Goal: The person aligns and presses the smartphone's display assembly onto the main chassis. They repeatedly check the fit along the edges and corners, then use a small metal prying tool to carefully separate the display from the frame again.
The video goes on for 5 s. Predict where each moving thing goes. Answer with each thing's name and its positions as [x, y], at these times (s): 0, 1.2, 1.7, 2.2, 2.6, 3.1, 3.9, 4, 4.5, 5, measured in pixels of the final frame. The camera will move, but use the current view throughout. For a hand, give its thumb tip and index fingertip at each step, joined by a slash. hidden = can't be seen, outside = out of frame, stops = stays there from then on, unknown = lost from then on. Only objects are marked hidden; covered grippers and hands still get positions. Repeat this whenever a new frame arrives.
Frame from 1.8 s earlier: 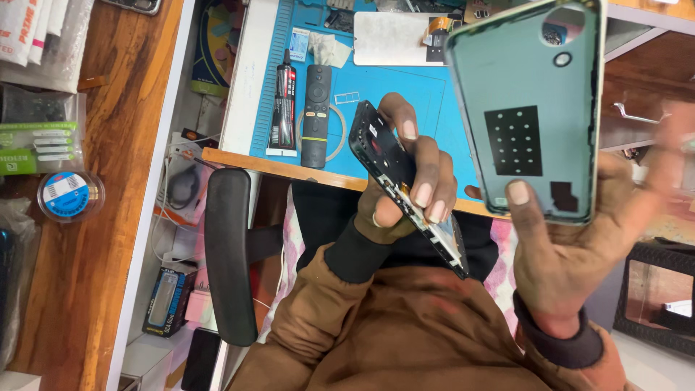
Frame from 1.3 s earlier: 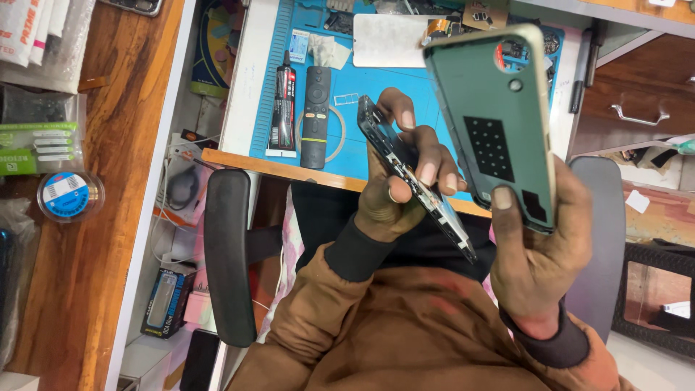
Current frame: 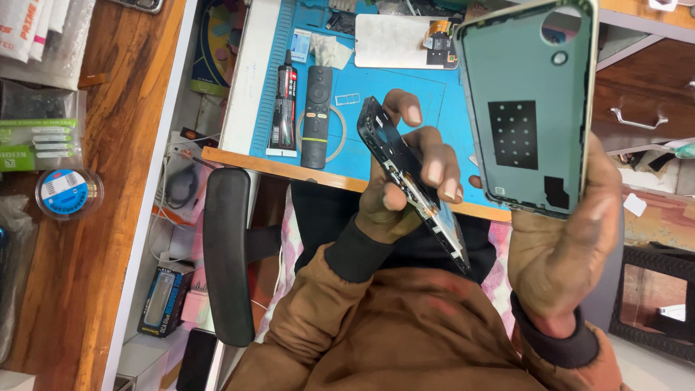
black smartphone display and chassis assembly: [410, 182] [422, 170] [422, 169] [422, 163] [422, 164] [414, 153] [410, 150] [410, 150] [421, 170] [421, 175]
pale gold phone back cover with green inside: [527, 106] [471, 127] [476, 124] [469, 129] [472, 130] [467, 133] [460, 136] [459, 136] [489, 130] [528, 112]
left hand: [394, 198]/[414, 112] [420, 165]/[421, 90] [424, 168]/[421, 91] [421, 170]/[420, 86] [415, 174]/[421, 89] [439, 162]/[419, 87] [440, 154]/[415, 89] [437, 154]/[412, 91] [400, 175]/[415, 99] [391, 178]/[415, 101]
right hand: [596, 202]/[573, 135] [482, 186]/[455, 179] [481, 189]/[468, 168] [469, 193]/[457, 178] [464, 190]/[460, 173] [470, 200]/[453, 182] [459, 200]/[449, 182] [461, 202]/[448, 178] [486, 188]/[505, 155] [530, 175]/[559, 140]

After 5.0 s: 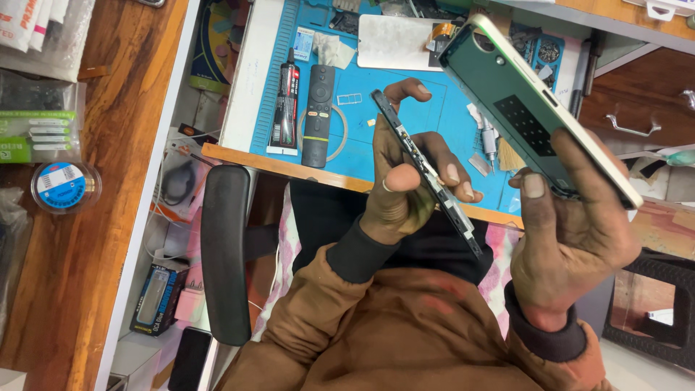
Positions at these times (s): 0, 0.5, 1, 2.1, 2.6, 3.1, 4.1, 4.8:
black smartphone display and chassis assembly: [427, 174] [427, 177] [413, 174] [413, 172] [425, 170] [424, 170] [419, 178] [403, 211]
pale gold phone back cover with green inside: [534, 114] [498, 121] [472, 148] [499, 142] [515, 96] [515, 101] [455, 141] [423, 175]
left hand: [398, 176]/[422, 100] [407, 175]/[424, 99] [380, 151]/[411, 102] [336, 125]/[434, 57] [354, 146]/[421, 66] [350, 146]/[420, 53] [342, 161]/[397, 63] [357, 140]/[416, 56]
right hand: [534, 177]/[564, 143] [523, 180]/[551, 141] [497, 200]/[512, 190] [512, 195]/[512, 173] [420, 186]/[528, 129] [416, 193]/[527, 131] [484, 191]/[495, 167] [442, 246]/[428, 220]

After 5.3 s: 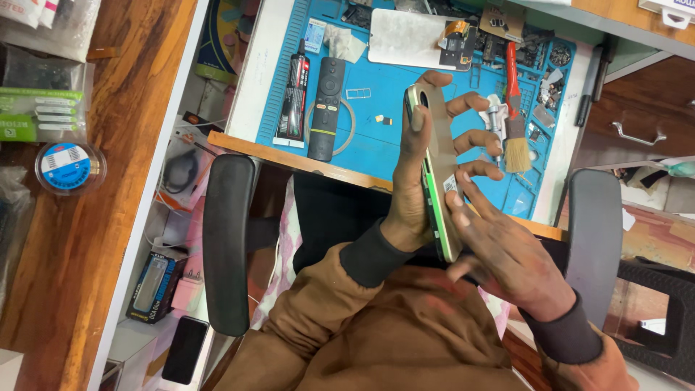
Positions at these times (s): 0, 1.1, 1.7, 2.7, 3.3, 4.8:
black smartphone display and chassis assembly: [430, 201] [441, 196] [435, 195] [427, 164] [443, 166] [488, 164]
pale gold phone back cover with green inside: [438, 172] [444, 170] [438, 170] [437, 164] [467, 162] [493, 170]
left hand: [414, 114]/[448, 86] [411, 118]/[440, 71] [387, 120]/[433, 75] [390, 112]/[404, 84] [398, 134]/[397, 135] [469, 187]/[458, 140]
right hand: [447, 260]/[455, 208] [452, 256]/[462, 207] [453, 243]/[461, 209] [446, 231]/[459, 202] [487, 212]/[499, 194] [558, 182]/[544, 158]

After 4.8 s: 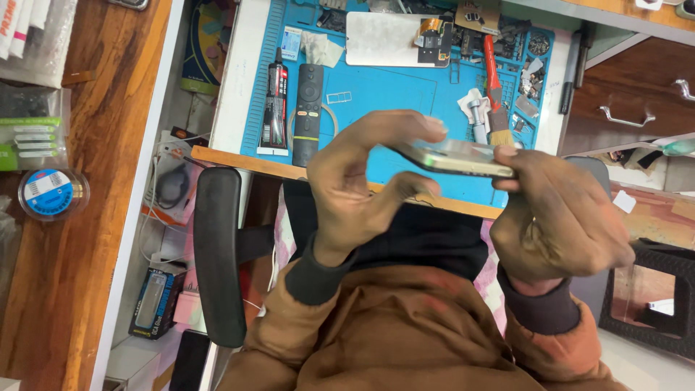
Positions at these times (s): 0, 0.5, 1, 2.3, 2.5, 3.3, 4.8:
black smartphone display and chassis assembly: [456, 161] [435, 162] [451, 172] [446, 179] [450, 174] [392, 166] [407, 187]
pale gold phone back cover with green inside: [462, 166] [437, 158] [453, 166] [447, 164] [452, 159] [418, 166] [443, 183]
left hand: [436, 185]/[421, 139] [434, 156]/[421, 149] [412, 157]/[400, 141] [428, 168]/[385, 104] [433, 170]/[384, 100] [397, 138]/[364, 90] [432, 150]/[405, 116]
right hand: [530, 173]/[511, 150] [482, 157]/[473, 142] [475, 178]/[504, 141] [472, 187]/[494, 170] [472, 185]/[495, 164] [444, 222]/[433, 180] [445, 196]/[440, 160]

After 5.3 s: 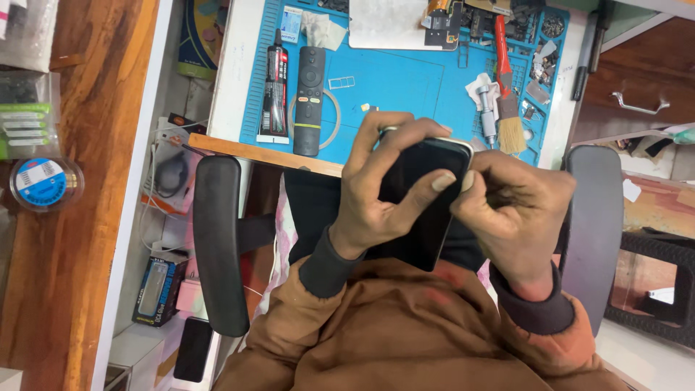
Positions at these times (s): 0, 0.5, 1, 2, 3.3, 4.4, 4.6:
black smartphone display and chassis assembly: [419, 195] [388, 181] [390, 182] [381, 185] [386, 180] [409, 194] [408, 193]
pale gold phone back cover with green inside: [468, 161] [419, 184] [423, 161] [394, 175] [421, 187] [403, 253] [402, 252]
left hand: [450, 176]/[433, 135] [418, 161]/[383, 109] [430, 175]/[381, 112] [376, 153]/[331, 100] [417, 165]/[401, 91] [450, 210]/[465, 64] [448, 206]/[452, 71]
right hand: [466, 173]/[463, 172] [433, 206]/[424, 171] [433, 207]/[429, 188] [437, 254]/[417, 188] [432, 193]/[432, 141] [454, 202]/[469, 190] [453, 203]/[468, 194]

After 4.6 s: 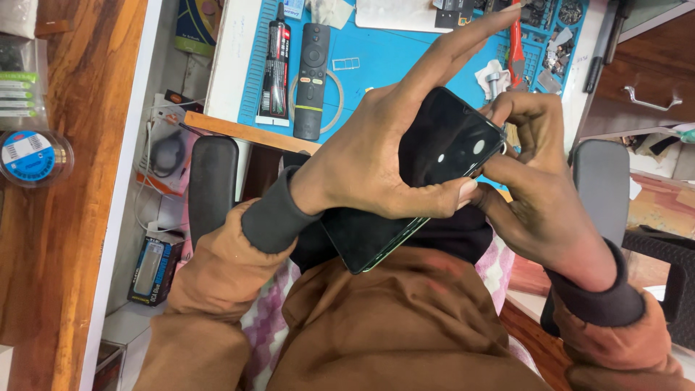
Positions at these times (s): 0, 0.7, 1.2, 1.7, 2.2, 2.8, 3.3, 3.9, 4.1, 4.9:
black smartphone display and chassis assembly: [414, 178] [411, 174] [408, 169] [412, 169] [411, 170] [409, 170] stops
pale gold phone back cover with green inside: [404, 239] [398, 231] [392, 231] [386, 227] [383, 231] [382, 231] [382, 228] stops
left hand: [455, 193]/[469, 46] [436, 189]/[470, 45] [427, 184]/[464, 46] [427, 181]/[479, 56] [429, 176]/[483, 63] [429, 181]/[479, 68] [431, 185]/[485, 64] [434, 186]/[487, 67] [432, 183]/[489, 62] [431, 181]/[483, 66]
right hand: [459, 191]/[475, 182] [454, 185]/[460, 168] [452, 188]/[456, 179] [439, 183]/[458, 180] [431, 181]/[451, 172] [435, 180]/[458, 176] [437, 176]/[448, 167] [431, 179]/[451, 175] [431, 178]/[454, 168] [433, 167]/[451, 167]

